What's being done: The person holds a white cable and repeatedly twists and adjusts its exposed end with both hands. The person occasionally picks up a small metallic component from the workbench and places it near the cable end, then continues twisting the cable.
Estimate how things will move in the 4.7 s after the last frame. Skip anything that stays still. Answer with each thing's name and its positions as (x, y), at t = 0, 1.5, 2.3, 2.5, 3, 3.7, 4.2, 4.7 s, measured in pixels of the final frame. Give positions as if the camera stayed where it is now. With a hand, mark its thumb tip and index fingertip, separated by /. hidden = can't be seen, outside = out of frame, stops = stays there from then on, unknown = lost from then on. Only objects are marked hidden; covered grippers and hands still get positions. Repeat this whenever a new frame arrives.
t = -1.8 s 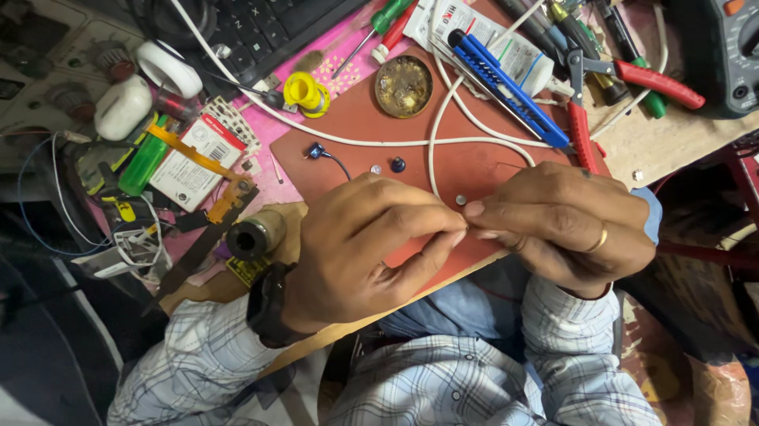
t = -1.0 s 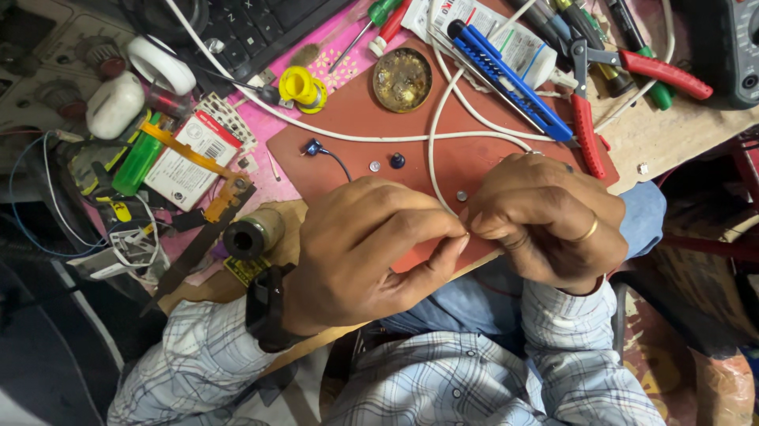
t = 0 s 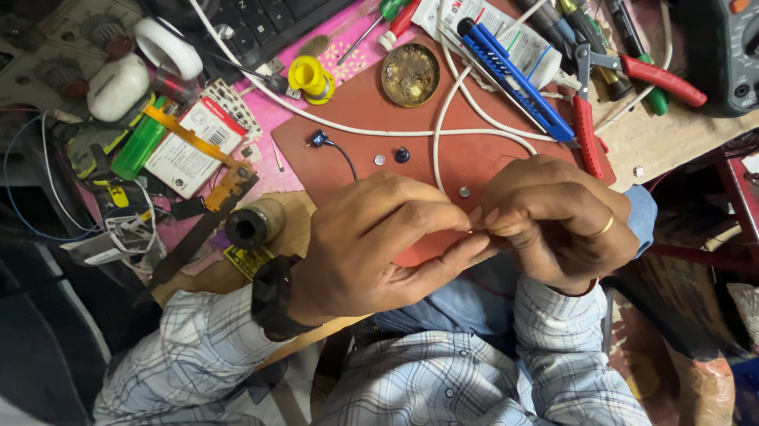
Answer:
left hand: (483, 242)/(462, 220) (458, 224)/(457, 212) (620, 217)/(631, 200) (628, 219)/(637, 205) (560, 212)/(568, 201) (535, 195)/(539, 179) (529, 267)/(534, 263) (538, 352)/(544, 356)
right hand: (493, 205)/(511, 205) (498, 191)/(511, 189) (697, 175)/(696, 181) (717, 177)/(712, 187) (654, 181)/(654, 188) (644, 179)/(659, 187) (716, 252)/(723, 246) (724, 282)/(740, 289)

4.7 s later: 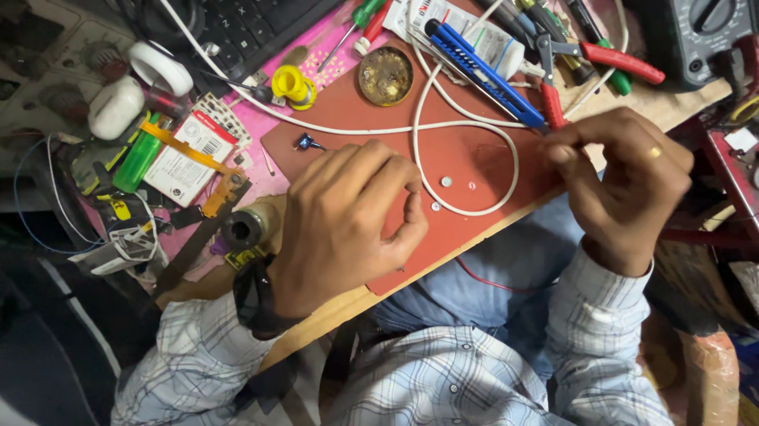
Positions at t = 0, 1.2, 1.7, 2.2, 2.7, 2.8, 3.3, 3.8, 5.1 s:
thin copper wire strand: hidden hidden (484, 160) (481, 169) (480, 166) (483, 164) (481, 158) (432, 177) (384, 137)
left hand: (410, 195)/(405, 188) (446, 165)/(443, 160) (466, 159)/(461, 146) (468, 169)/(462, 156) (468, 160)/(477, 147) (466, 165)/(477, 151) (461, 170)/(470, 154) (410, 188)/(418, 151) (368, 125)/(378, 118)
right hand: (556, 141)/(567, 145) (532, 149)/(544, 147) (505, 172)/(525, 171) (491, 173)/(509, 167) (489, 176)/(503, 167) (491, 177)/(503, 167) (485, 171)/(521, 167) (441, 196)/(499, 195) (403, 129)/(432, 92)

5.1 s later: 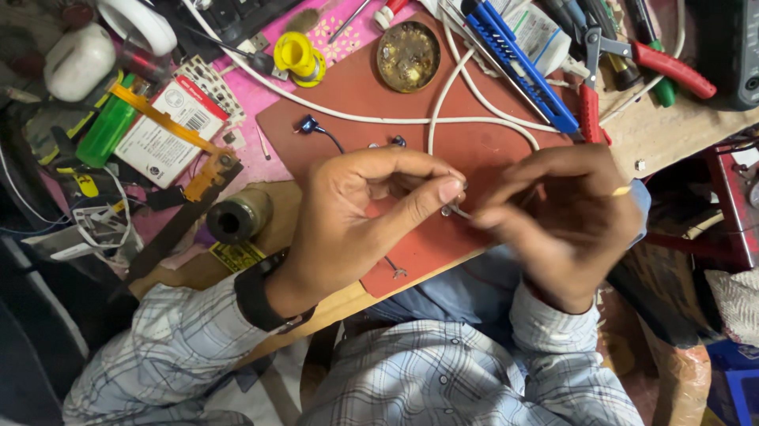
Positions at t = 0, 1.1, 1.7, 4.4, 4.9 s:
thin copper wire strand: (460, 206) (471, 125) (463, 111) (454, 148) (460, 160)
left hand: (443, 192)/(454, 178) (456, 124)/(466, 114) (455, 105)/(466, 104) (444, 155)/(448, 143) (438, 169)/(440, 155)
right hand: (484, 195)/(537, 154) (527, 131)/(517, 137) (546, 102)/(538, 110) unknown

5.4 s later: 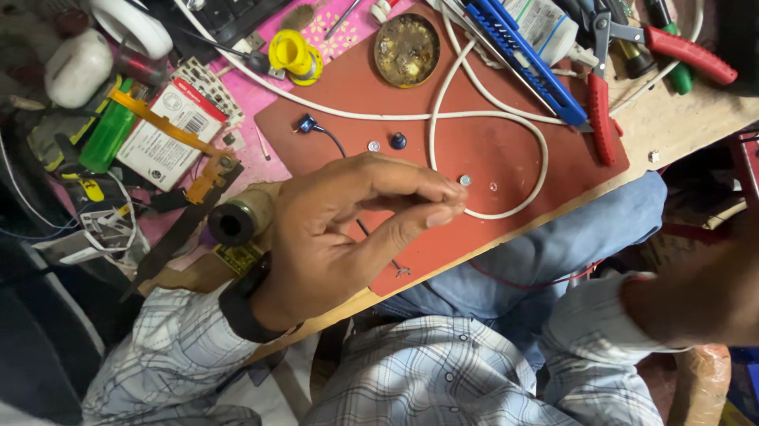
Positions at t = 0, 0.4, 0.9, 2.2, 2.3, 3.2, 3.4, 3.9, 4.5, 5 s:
thin copper wire strand: (464, 206) (477, 209) (482, 201) (459, 216) (456, 214) (454, 197) (444, 194) (453, 179) (471, 159) (472, 163)
left hand: (434, 213)/(438, 195) (445, 219)/(446, 204) (447, 202)/(448, 187) (421, 210)/(416, 194) (420, 208)/(415, 193) (435, 202)/(427, 185) (427, 198)/(418, 182) (434, 183)/(429, 167) (457, 160)/(459, 146) (459, 166)/(460, 145)

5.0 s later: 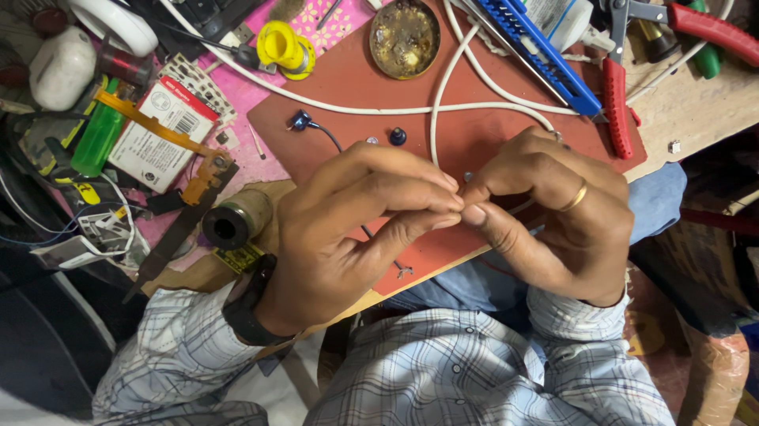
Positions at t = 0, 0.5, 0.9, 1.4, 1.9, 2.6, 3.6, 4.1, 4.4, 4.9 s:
thin copper wire strand: (463, 209) (463, 201) (469, 199) (463, 202) (474, 205) (473, 206) (463, 192) (455, 173) (466, 172) (466, 164)
left hand: (448, 215)/(447, 195) (439, 208)/(438, 187) (442, 207)/(438, 192) (442, 203)/(444, 185) (455, 210)/(448, 200) (441, 203)/(437, 193) (445, 199)/(435, 180) (443, 176)/(435, 158) (451, 174)/(442, 153) (452, 171)/(440, 153)
right hand: (467, 202)/(482, 190) (478, 190)/(484, 185) (520, 159)/(525, 148) (464, 208)/(489, 161) (479, 197)/(504, 187) (475, 211)/(501, 202) (456, 201)/(486, 175) (450, 183)/(475, 165) (462, 173)/(495, 161) (468, 173)/(512, 156)

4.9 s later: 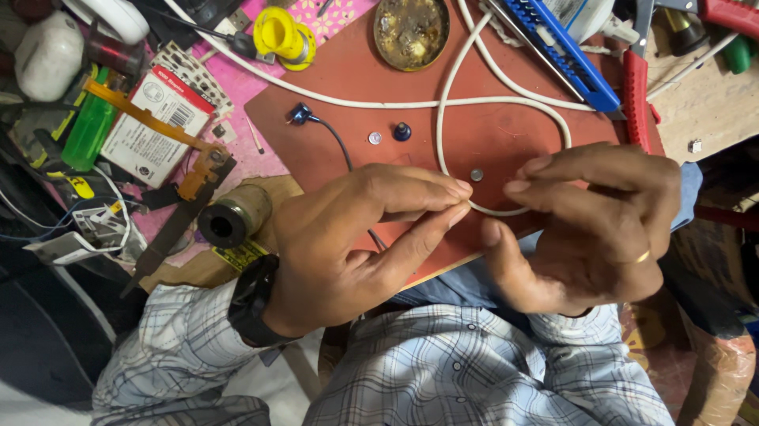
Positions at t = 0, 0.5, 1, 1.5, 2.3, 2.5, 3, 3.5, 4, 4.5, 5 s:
thin copper wire strand: (473, 202) (486, 185) (485, 197) (489, 209) (474, 206) (476, 203) (485, 202) (490, 216) (502, 192) (512, 170) hidden
left hand: (456, 207)/(443, 189) (472, 190)/(462, 171) (469, 196)/(461, 179) (472, 211)/(473, 198) (451, 203)/(455, 197) (452, 195)/(458, 191) (451, 189)/(456, 181) (447, 187)/(452, 179) (447, 181)/(449, 168) (455, 167)/(460, 147) (459, 168)/(458, 150)
right hand: (475, 203)/(526, 188) (476, 188)/(509, 176) (475, 198)/(509, 188) (480, 207)/(512, 197) (474, 202)/(503, 190) (481, 200)/(507, 189) (491, 207)/(518, 196) (511, 246)/(532, 220) (539, 195)/(563, 176) (559, 176)/(576, 157) (577, 150)/(614, 124)

